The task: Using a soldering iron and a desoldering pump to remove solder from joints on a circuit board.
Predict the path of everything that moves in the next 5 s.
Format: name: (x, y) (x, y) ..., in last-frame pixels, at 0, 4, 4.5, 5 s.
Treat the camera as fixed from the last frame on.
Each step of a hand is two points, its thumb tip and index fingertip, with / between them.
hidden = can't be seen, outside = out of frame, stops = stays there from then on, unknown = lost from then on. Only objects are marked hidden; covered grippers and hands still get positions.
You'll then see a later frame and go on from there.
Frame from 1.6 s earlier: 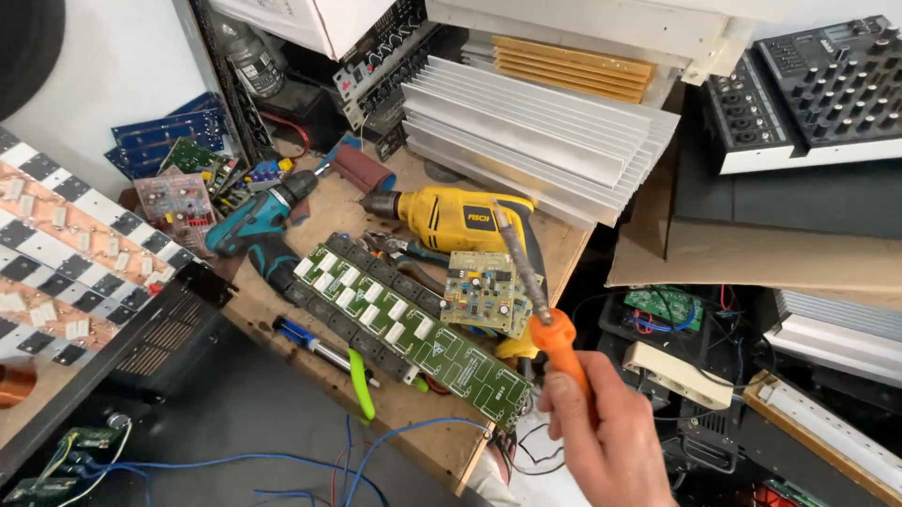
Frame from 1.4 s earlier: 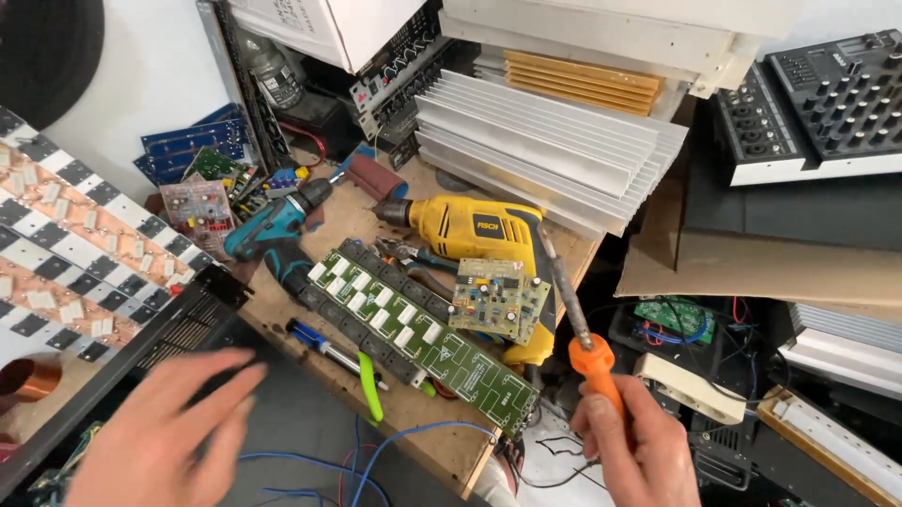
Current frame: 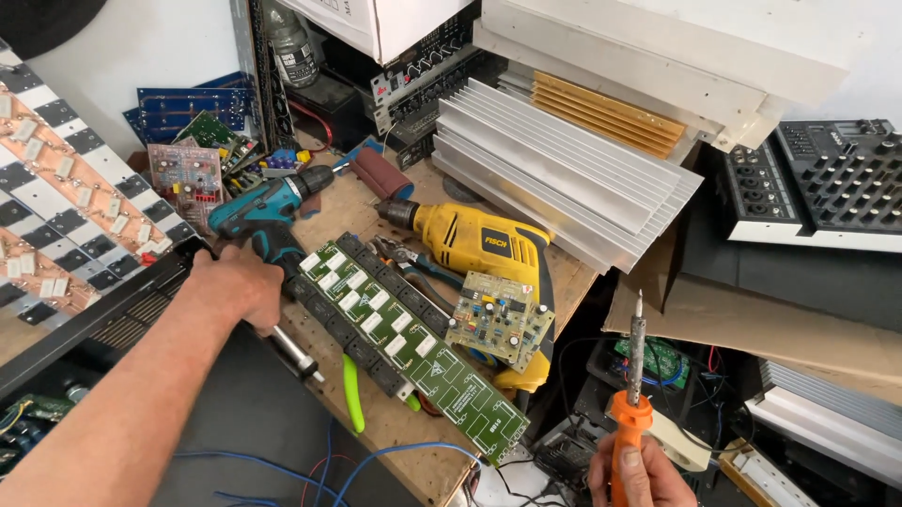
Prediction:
orange-handled soldering iron: (631, 408) outside outside outside
blue and silver desoldering pump: (276, 338) hidden hidden outside
right hand: (623, 443)/(593, 450) outside outside outside

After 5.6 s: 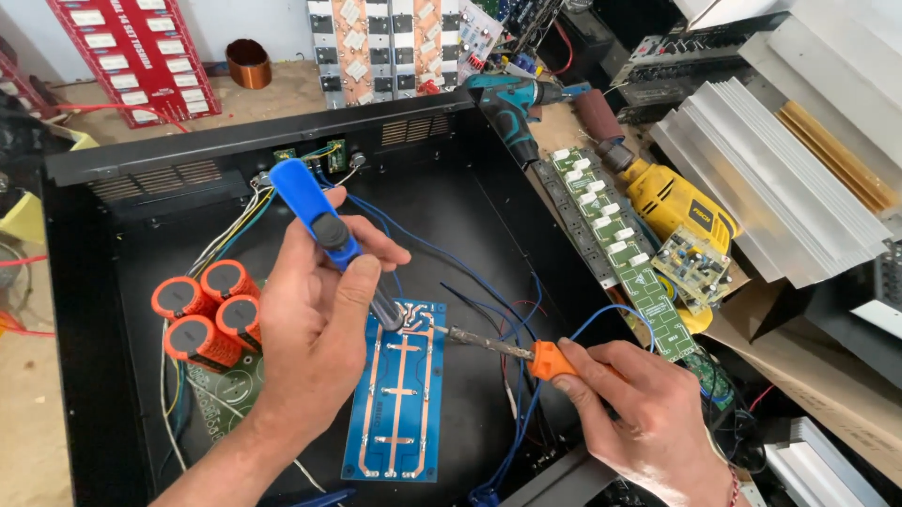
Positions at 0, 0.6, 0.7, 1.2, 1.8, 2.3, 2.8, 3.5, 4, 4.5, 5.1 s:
orange-handled soldering iron: (543, 359) (537, 374) (535, 376) (533, 381) (531, 390) (530, 389) (530, 389) (584, 370) (557, 382) (548, 380) (564, 346)
blue and silver desoldering pump: (345, 256) (380, 273) (383, 270) (390, 285) (397, 294) (397, 297) (397, 299) (325, 283) (367, 263) (330, 245) (224, 215)
blue circuit board with copper traces: (397, 392) (397, 392) (397, 392) (397, 392) (397, 392) (397, 392) (397, 392) (382, 380) (368, 348) stops
left hand: (367, 258)/(352, 197) (399, 292)/(389, 218) (402, 292)/(405, 257) (406, 305)/(404, 279) (416, 316)/(419, 276) (417, 319)/(417, 290) (418, 319)/(412, 293) (334, 273)/(324, 242) (389, 286)/(389, 258) (360, 260)/(351, 233) (220, 200)/(238, 184)
right hand: (563, 375)/(563, 347) (556, 392)/(558, 358) (555, 392)/(556, 359) (551, 398)/(551, 364) (545, 406)/(547, 375) (548, 406)/(548, 376) (549, 409)/(550, 376) (605, 396)/(610, 362) (576, 405)/(580, 373) (564, 398)/(572, 369) (576, 365)/(596, 341)

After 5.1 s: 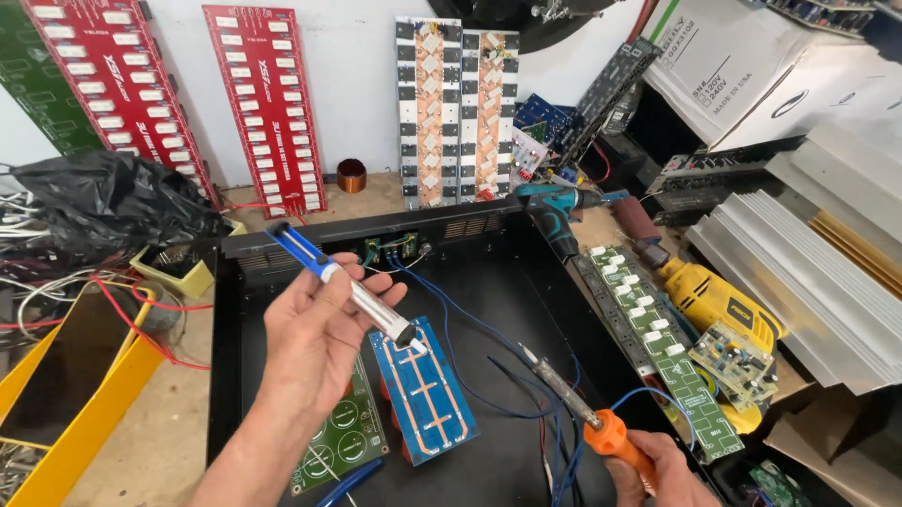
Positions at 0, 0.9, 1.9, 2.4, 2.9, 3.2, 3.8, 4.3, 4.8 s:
orange-handled soldering iron: (602, 428) (599, 417) (594, 417) (591, 418) (591, 420) (589, 421) (579, 430) (583, 441) (581, 434)
blue and silver desoldering pump: (342, 283) (290, 299) (380, 320) (397, 339) (300, 308) (283, 378) (390, 295) (400, 353) (355, 337)
blue circuit board with copper traces: (421, 389) (421, 389) (424, 392) (436, 413) (448, 448) stops
left hand: (343, 273)/(353, 263) (322, 307)/(289, 316) (378, 341)/(380, 324) (394, 356)/(388, 367) (336, 328)/(327, 316) (281, 392)/(302, 341) (404, 296)/(405, 259) (381, 314)/(438, 319) (352, 308)/(383, 292)
right hand: (613, 447)/(635, 427) (607, 437)/(624, 418) (600, 436)/(620, 416) (599, 436)/(614, 415) (601, 438)/(615, 418) (597, 437)/(616, 416) (593, 457)/(602, 427) (593, 465)/(603, 434) (595, 454)/(605, 428)

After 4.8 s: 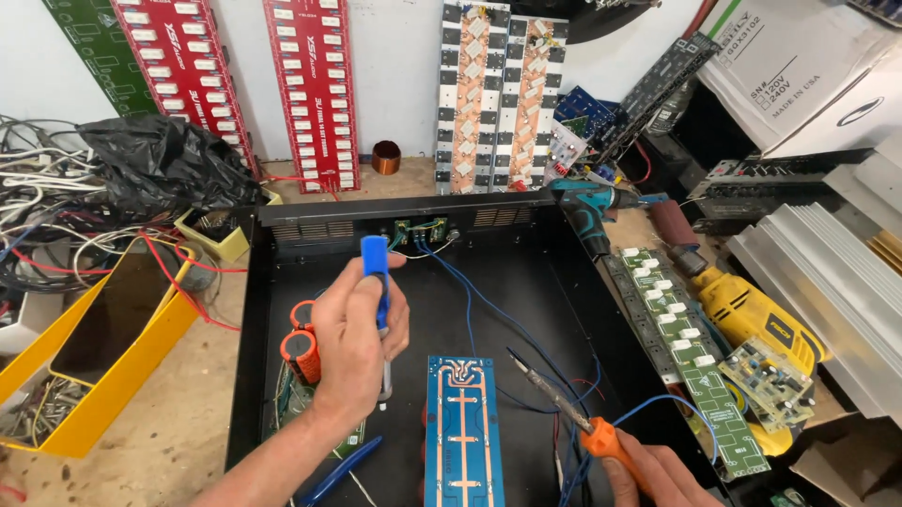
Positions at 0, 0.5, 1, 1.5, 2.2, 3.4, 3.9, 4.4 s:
orange-handled soldering iron: (596, 435) (601, 435) (606, 435) (587, 451) (578, 446) (573, 450) (575, 460) (573, 472)
blue and silver desoldering pump: (379, 313) (422, 295) (394, 279) (427, 308) (447, 330) (450, 340) stops
left hand: (379, 284)/(410, 271) (425, 286)/(441, 282) (421, 284)/(416, 260) (434, 316)/(438, 269) (454, 349)/(462, 328) (459, 362)/(465, 331) stops
right hand: (609, 457)/(622, 432) (415, 406)/(417, 378) (623, 458)/(623, 433) (601, 470)/(603, 434) (594, 466)/(594, 427) (583, 469)/(591, 441) (588, 485)/(592, 445) (583, 497)/(596, 468)

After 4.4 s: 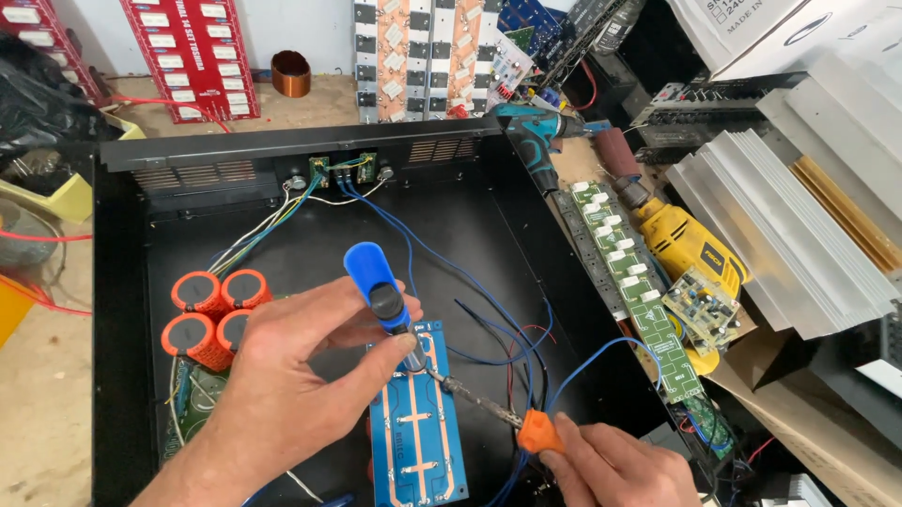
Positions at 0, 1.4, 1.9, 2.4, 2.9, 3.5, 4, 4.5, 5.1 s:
orange-handled soldering iron: (533, 428) (533, 427) (531, 430) (533, 429) (532, 431) (532, 430) (533, 428) (629, 392) (526, 338)
blue and silver desoldering pump: (393, 317) (393, 313) (400, 307) (394, 296) (407, 298) (413, 299) (468, 315) (371, 272) (393, 305)
left hand: (405, 339)/(413, 306) (407, 337)/(409, 294) (413, 334)/(412, 283) (409, 316)/(405, 278) (423, 320)/(427, 298) (432, 320)/(436, 296) (475, 324)/(480, 305) (344, 253)/(365, 248) (370, 276)/(394, 287)
right hand: (544, 452)/(556, 421) (544, 444)/(556, 423) (560, 445)/(557, 426) (549, 446)/(557, 424) (565, 444)/(558, 426) (561, 440)/(556, 426) (573, 443)/(561, 429) (633, 422)/(636, 405) (507, 376)/(509, 378)

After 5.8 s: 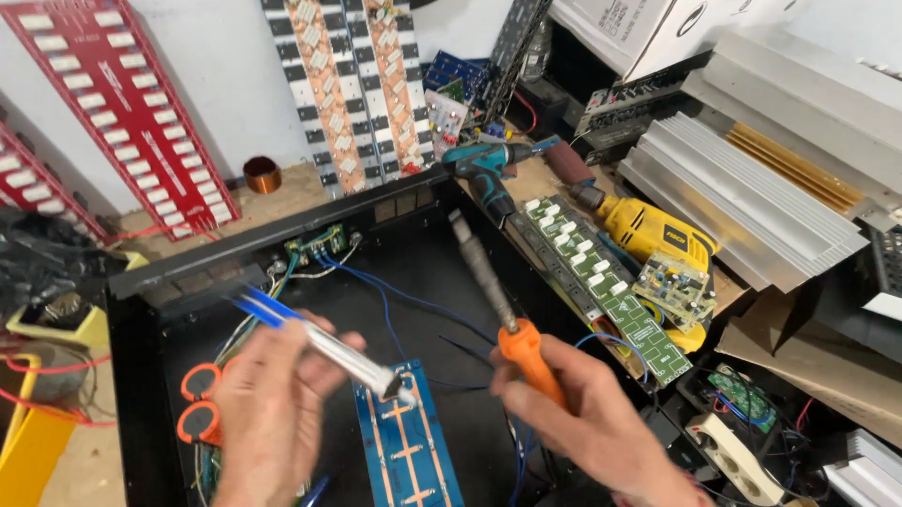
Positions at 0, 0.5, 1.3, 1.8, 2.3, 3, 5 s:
orange-handled soldering iron: (517, 338) (546, 397) (517, 431) (515, 427) (529, 414) (534, 421) hidden
blue and silver desoldering pump: (317, 339) (247, 371) (256, 357) (309, 323) (338, 329) (368, 345) (340, 368)
left hand: (301, 327)/(316, 325) (216, 368)/(278, 325) (228, 329)/(262, 296) (326, 328)/(324, 290) (352, 344)/(343, 300) (382, 362)/(368, 319) (364, 378)/(346, 339)
right hand: (511, 388)/(496, 362) (568, 423)/(557, 381) (533, 443)/(526, 409) (533, 437)/(527, 403) (546, 429)/(538, 392) (554, 434)/(543, 395) unknown

